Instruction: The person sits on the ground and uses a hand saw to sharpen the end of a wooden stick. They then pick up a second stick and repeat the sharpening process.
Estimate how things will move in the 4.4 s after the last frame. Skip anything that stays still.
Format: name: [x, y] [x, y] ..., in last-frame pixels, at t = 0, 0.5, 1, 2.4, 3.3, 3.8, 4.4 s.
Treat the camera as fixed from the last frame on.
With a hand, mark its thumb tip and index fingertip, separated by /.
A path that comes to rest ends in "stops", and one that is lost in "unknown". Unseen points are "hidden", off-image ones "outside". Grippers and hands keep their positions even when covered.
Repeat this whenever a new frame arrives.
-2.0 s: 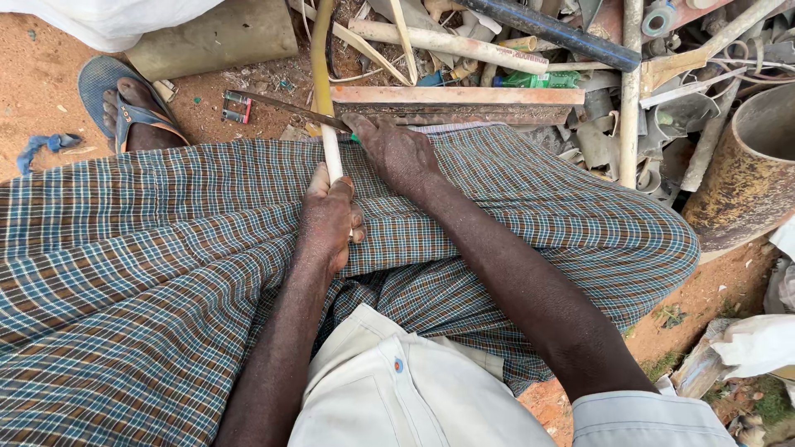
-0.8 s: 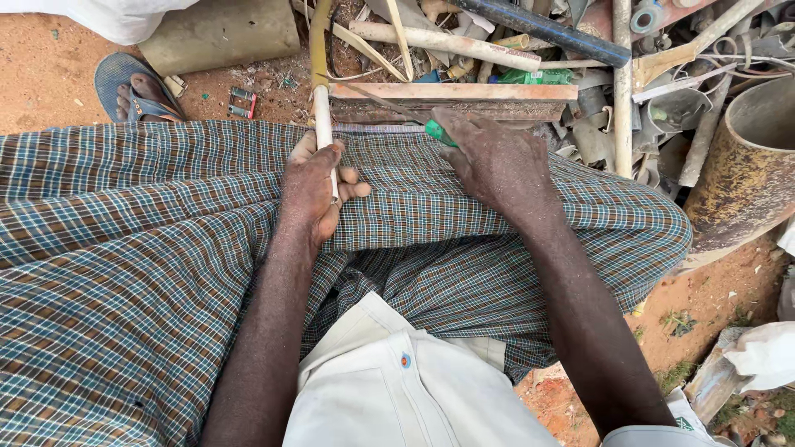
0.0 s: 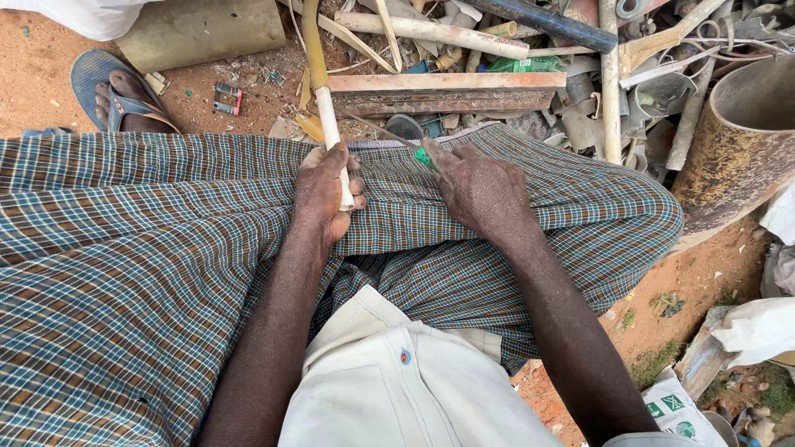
green-handled saw knife: [395, 137] [393, 126] [387, 125] [368, 136] [355, 148] [339, 155] [353, 153]
left hand: [338, 146]/[345, 146] [341, 146]/[349, 144] [341, 145]/[350, 144] [334, 147]/[345, 146] [322, 143]/[338, 148] [323, 149]/[336, 151] [317, 147]/[334, 152]
right hand: [441, 182]/[435, 140] [441, 176]/[438, 139] [441, 180]/[436, 138] [410, 200]/[408, 152] [386, 219]/[361, 187] [360, 229]/[349, 196] [384, 206]/[372, 185]

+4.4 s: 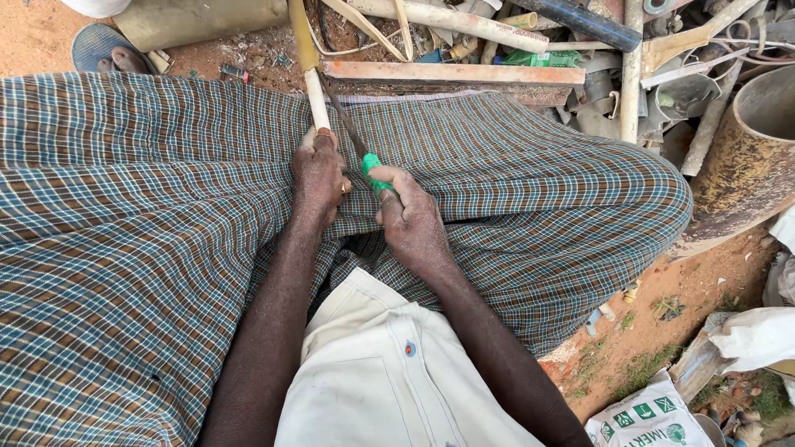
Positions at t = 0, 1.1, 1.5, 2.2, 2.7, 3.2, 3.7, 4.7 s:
green-handled saw knife: [355, 138] [334, 133] [327, 135] [320, 141] [403, 147] [395, 88] [386, 30] hidden
white pipe with yellow hose attached: [316, 92] [308, 90] [306, 93] [297, 99] [347, 75] [366, 68] [339, 31] [245, 50]
left hand: [318, 133]/[336, 138] [314, 126]/[330, 133] [313, 129]/[324, 136] [306, 126]/[323, 136] [342, 129]/[324, 89] [410, 130]/[413, 88] [361, 43]/[337, 13] [264, 9]/[266, 10]
right hand: [385, 193]/[373, 171] [349, 211]/[336, 178] [339, 213]/[321, 175] [336, 206]/[309, 167] [409, 163]/[397, 125] [450, 125]/[437, 94] [440, 34]/[440, 33] [328, 36]/[334, 13]

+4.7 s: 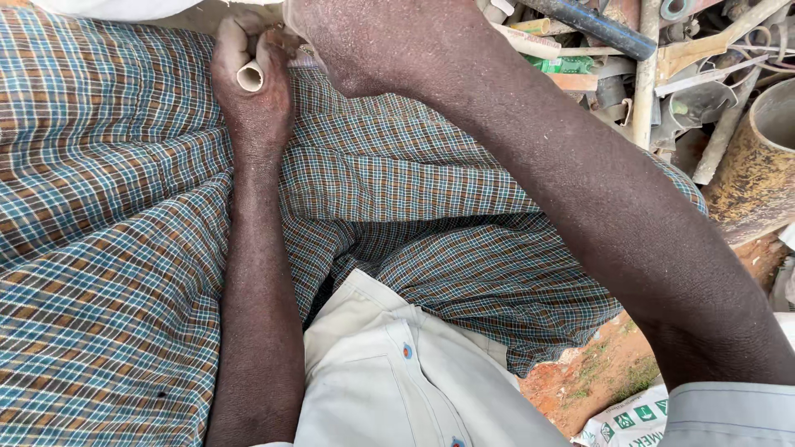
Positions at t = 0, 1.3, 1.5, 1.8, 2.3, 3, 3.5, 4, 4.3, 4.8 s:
green-handled saw knife: hidden [325, 99] [321, 91] [320, 99] [324, 83] [328, 64] [329, 62] [338, 71] [369, 78] [351, 85]
white pipe with yellow hose attached: [252, 72] [297, 78] [295, 72] [296, 76] [286, 102] [267, 41] [256, 30] [249, 30] [265, 52] [240, 45]
left hand: [273, 30]/[275, 30] [345, 122]/[288, 76] [346, 125]/[289, 77] [337, 123]/[291, 74] [305, 83]/[297, 68] [223, 44]/[228, 36] [208, 25]/[201, 17] [213, 23]/[196, 16] [226, 21]/[229, 30] [259, 20]/[254, 17]
right hand: [341, 61]/[348, 37] [346, 154]/[348, 138] [345, 156]/[341, 140] [346, 158]/[340, 141] [365, 109]/[356, 89] [399, 110]/[381, 75] [411, 126]/[380, 89] [394, 117]/[382, 77] [432, 119]/[421, 91] [410, 120]/[404, 102]

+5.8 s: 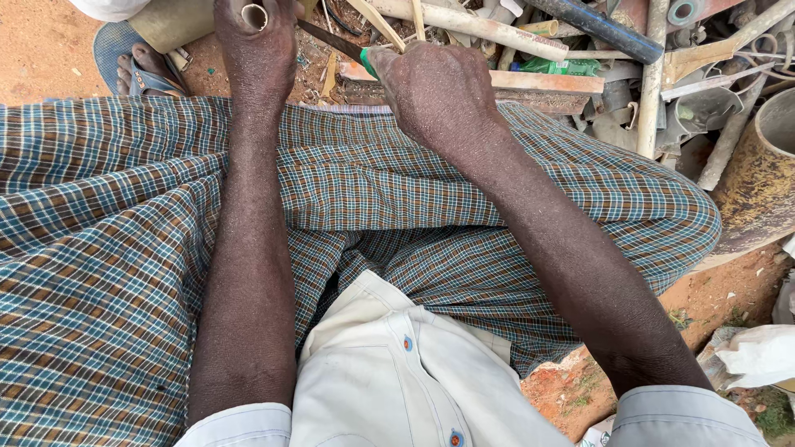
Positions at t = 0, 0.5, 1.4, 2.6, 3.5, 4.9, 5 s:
green-handled saw knife: [340, 45] [338, 41] [357, 46] [334, 54] [336, 61] [328, 75] [328, 73]
white pipe with yellow hose attached: [256, 17] [302, 48] [303, 63] [267, 9] [255, 11] [250, 32] [287, 39]
left hand: outside [316, 22]/outside [321, 30]/outside [186, 3]/outside outside outside/[273, 10] [262, 2]/[266, 10]
right hand: [394, 72]/[387, 52] [357, 85]/[360, 74] [354, 67]/[341, 39] [394, 97]/[388, 64] [387, 107]/[383, 79] [365, 136]/[361, 88] [368, 136]/[361, 88]

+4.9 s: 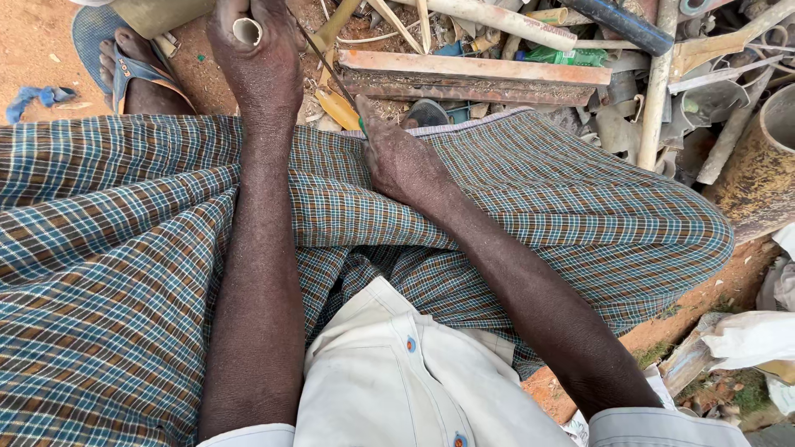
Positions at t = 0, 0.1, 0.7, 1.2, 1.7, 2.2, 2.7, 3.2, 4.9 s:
green-handled saw knife: [334, 77] [334, 75] [329, 74] [315, 35] [323, 53] [330, 67] [337, 83] [335, 84] [333, 74]
white pipe with yellow hose attached: [251, 32] [292, 40] [268, 43] [283, 72] [311, 35] [290, 40] [279, 23] [317, 65] [331, 64]
left hand: outside/[276, 8] outside/[269, 6] [295, 15]/[295, 18] [306, 21]/[299, 14] [324, 21]/[313, 14] [313, 28]/[306, 25] [311, 11]/[305, 9] [303, 12]/[300, 22] [309, 31]/[309, 26]
right hand: [372, 143]/[369, 92] [375, 143]/[369, 91] [346, 129]/[348, 76] [339, 114]/[340, 60] [343, 105]/[350, 83] [349, 121]/[345, 65] [360, 125]/[360, 76] [366, 148]/[367, 95] [365, 119]/[364, 88]

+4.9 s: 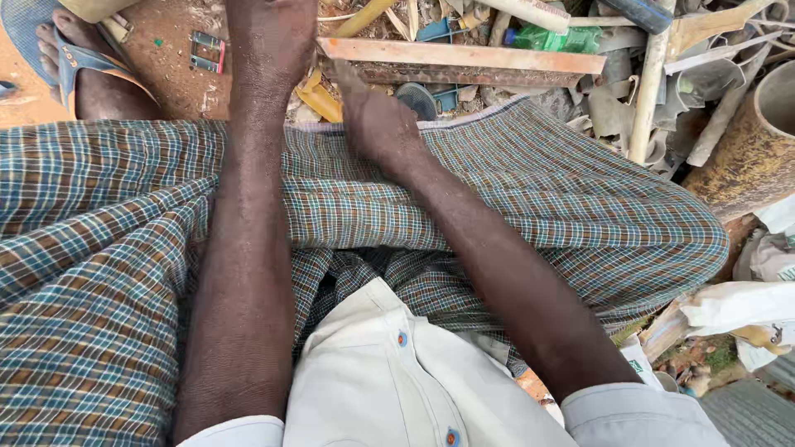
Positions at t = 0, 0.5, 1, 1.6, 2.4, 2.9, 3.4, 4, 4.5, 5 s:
green-handled saw knife: [323, 56] [327, 64] [330, 89] [326, 58] [326, 39] [321, 52] [317, 64] [321, 70] [324, 74] [328, 67]
white pipe with yellow hose attached: [320, 45] [303, 37] [301, 32] [300, 25] [357, 35] [350, 32] [333, 32] [382, 12] [299, 54] [301, 42]
left hand: [296, 6]/[296, 0] outside unknown
right hand: [357, 107]/[356, 73] [353, 126]/[356, 74] [363, 150]/[363, 107] [350, 114]/[349, 66] [347, 82]/[346, 44] [349, 102]/[345, 75] [353, 115]/[338, 58] [356, 95]/[363, 57] [350, 129]/[359, 84] [353, 143]/[360, 101]

